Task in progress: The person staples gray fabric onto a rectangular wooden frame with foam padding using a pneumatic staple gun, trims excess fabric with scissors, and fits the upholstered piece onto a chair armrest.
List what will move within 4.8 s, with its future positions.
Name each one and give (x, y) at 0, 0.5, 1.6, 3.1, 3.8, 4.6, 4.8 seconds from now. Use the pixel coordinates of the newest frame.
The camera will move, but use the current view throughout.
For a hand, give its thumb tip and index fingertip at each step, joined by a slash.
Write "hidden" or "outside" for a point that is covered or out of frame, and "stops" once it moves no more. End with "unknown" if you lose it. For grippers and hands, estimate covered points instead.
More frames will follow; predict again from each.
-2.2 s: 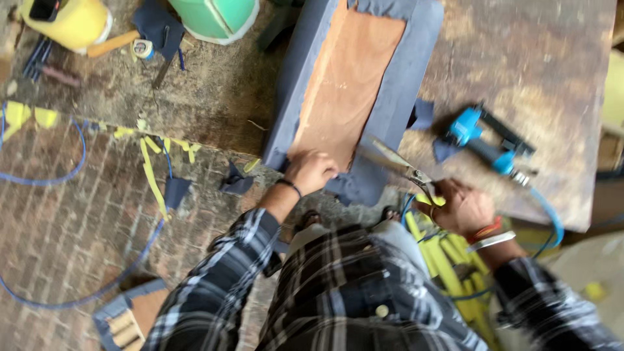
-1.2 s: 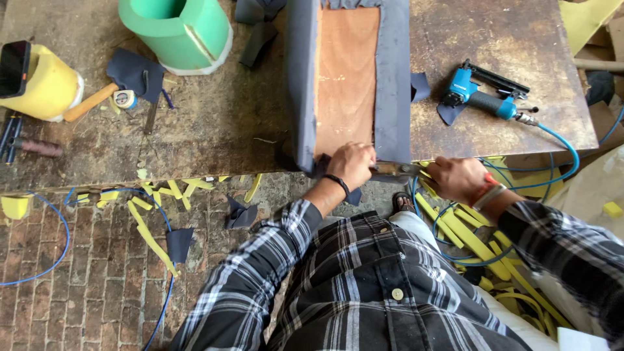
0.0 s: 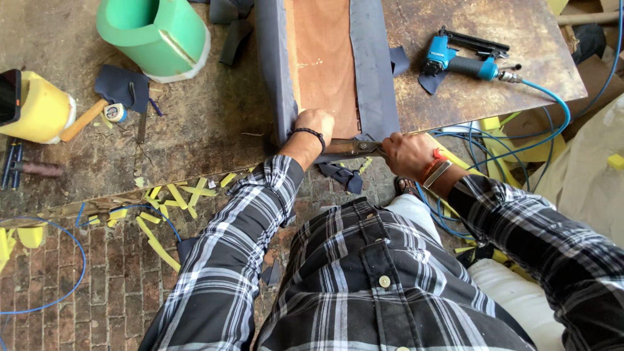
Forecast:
large metal scissors: (361, 147) (363, 151) (429, 98) outside outside hidden hidden
gray upholstered armrest cover with plywood lining: (325, 59) (325, 64) (318, 55) (318, 55) (296, 40) (165, 299) outside
left hand: (325, 123)/(326, 124) (320, 123)/(322, 122) (342, 164)/(341, 160) (324, 164)/(315, 159) (329, 122)/(334, 122) outside outside
right hand: (389, 154)/(394, 150) (384, 168)/(397, 157) (424, 129)/(434, 138) (415, 16)/(427, 29) (344, 16)/(342, 32) (209, 216)/(209, 220) (156, 286)/(161, 288)

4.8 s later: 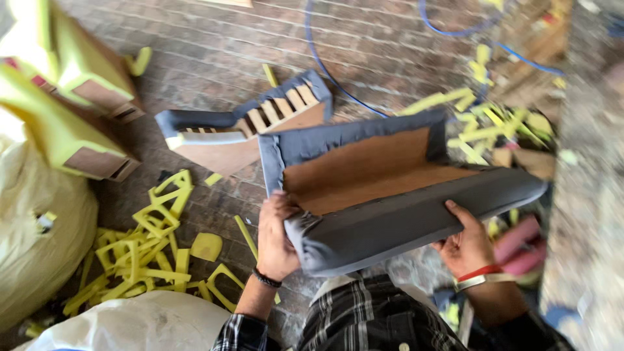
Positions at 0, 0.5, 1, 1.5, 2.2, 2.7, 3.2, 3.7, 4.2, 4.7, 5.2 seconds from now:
gray upholstered armrest cover with plywood lining: (385, 195) (289, 74) (292, 81) (276, 86) (279, 94) (276, 89) (277, 78) (273, 71) (280, 83) stops
left hand: (313, 235)/(295, 206) (300, 127)/(268, 111) (237, 105)/(226, 114) (240, 115)/(232, 124) (249, 134)/(232, 139) (306, 101)/(285, 88) (291, 91)/(270, 75) (277, 65)/(267, 64) (296, 93)/(283, 85) (297, 106)/(288, 93) (338, 105)/(333, 95)
right hand: (453, 203)/(446, 200) (413, 109)/(398, 131) (357, 57)/(354, 70) (313, 69)/(322, 71) (318, 77)/(324, 76) (316, 80)/(326, 77) (321, 102)/(324, 92) (312, 89)/(316, 79) (319, 95)/(324, 88) (325, 96)/(336, 85) (367, 81)/(371, 77)

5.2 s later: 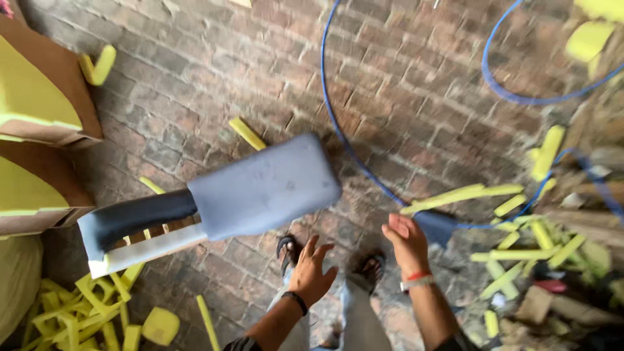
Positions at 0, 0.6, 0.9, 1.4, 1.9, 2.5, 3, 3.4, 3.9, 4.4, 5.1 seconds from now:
left hand: (335, 268)/(331, 244) (386, 243)/(388, 214) (385, 129)/(383, 105) outside outside outside outside outside outside outside outside
right hand: (386, 227)/(392, 215) (534, 248)/(527, 236) (535, 134)/(528, 128) outside outside outside outside outside outside outside outside

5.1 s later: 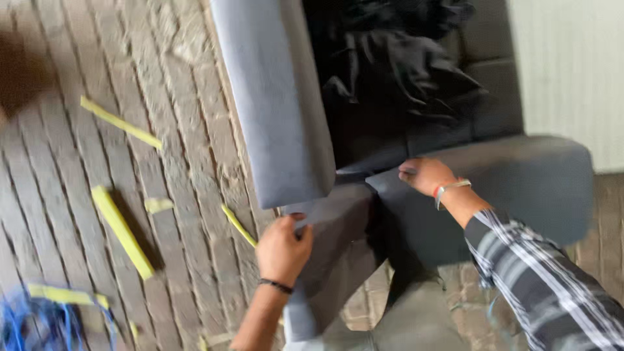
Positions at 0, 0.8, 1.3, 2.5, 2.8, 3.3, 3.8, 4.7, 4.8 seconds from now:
left hand: (308, 226)/(299, 216) (245, 222)/(233, 224) (247, 220)/(227, 220) (249, 225)/(235, 217) (245, 219)/(243, 225) (244, 234)/(235, 224) (343, 208)/(341, 193) (335, 194)/(338, 190) (336, 195)/(340, 191)
right hand: (402, 176)/(402, 173) (375, 174)/(382, 176) (367, 168)/(371, 169) (373, 188)/(376, 167) (373, 183)/(375, 163) (370, 191)/(373, 171) (368, 190)/(370, 169) stops

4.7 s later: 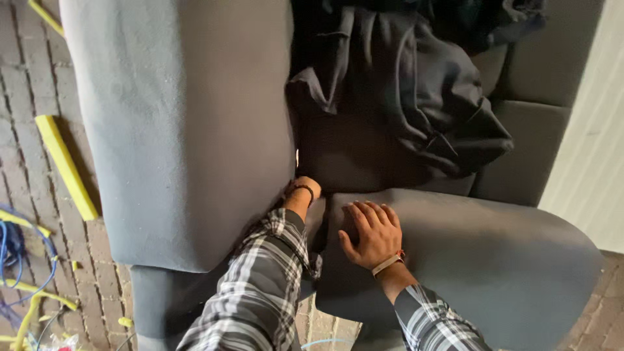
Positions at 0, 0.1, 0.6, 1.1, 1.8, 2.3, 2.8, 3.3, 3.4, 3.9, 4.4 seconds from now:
gray upholstered armrest cover with red-stamped plywood: (458, 265) (458, 265) (458, 265) (458, 265) (456, 270) (448, 276) (437, 288) (437, 271) (441, 269) (440, 252) (456, 264)
gray upholstered sofa side frame: (180, 297) (180, 297) (180, 297) (180, 297) (180, 297) (229, 308) (237, 326) (233, 333) (227, 332) (229, 321) (211, 310)
left hand: (318, 195)/(323, 190) (318, 197)/(325, 192) (321, 201)/(329, 197) (319, 203)/(320, 202) (322, 196)/(326, 194) (315, 231)/(314, 222) (309, 252)/(310, 238) (311, 244)/(313, 231) (311, 242)/(312, 229) (308, 224)/(310, 215) (330, 229)/(330, 208)
right hand: (342, 231)/(351, 203) (342, 231)/(350, 202) (342, 232)/(351, 204) (338, 233)/(347, 205) (338, 233)/(349, 206) (334, 249)/(347, 224) (517, 284)/(553, 290) (591, 268)/(560, 260) (591, 263)/(562, 256) (601, 249)/(595, 249) (393, 228)/(415, 204)

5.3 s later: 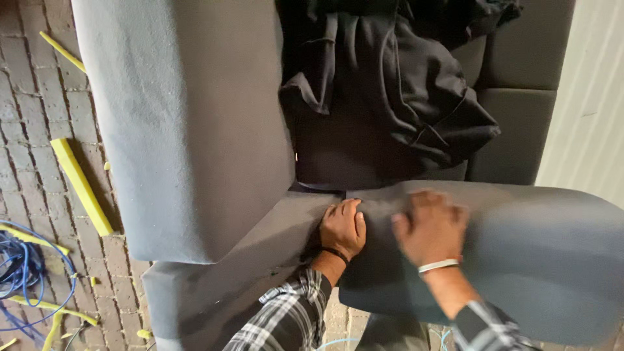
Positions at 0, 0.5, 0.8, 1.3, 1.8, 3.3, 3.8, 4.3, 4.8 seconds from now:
gray upholstered armrest cover with red-stamped plywood: (483, 258) (481, 255) (471, 258) (470, 259) (464, 256) (454, 259) (539, 283) outside outside
left hand: (362, 215)/(358, 201) (336, 204)/(336, 203) (341, 201)/(347, 199) (336, 199)/(345, 197) (340, 202)/(338, 203) (342, 228)/(313, 219) (307, 250)/(312, 233) (377, 295)/(387, 250) outside
right hand: (398, 218)/(413, 194) (388, 220)/(398, 197) (387, 227)/(395, 204) (389, 220)/(396, 199) (386, 219)/(394, 197) (534, 239)/(574, 234) outside outside outside

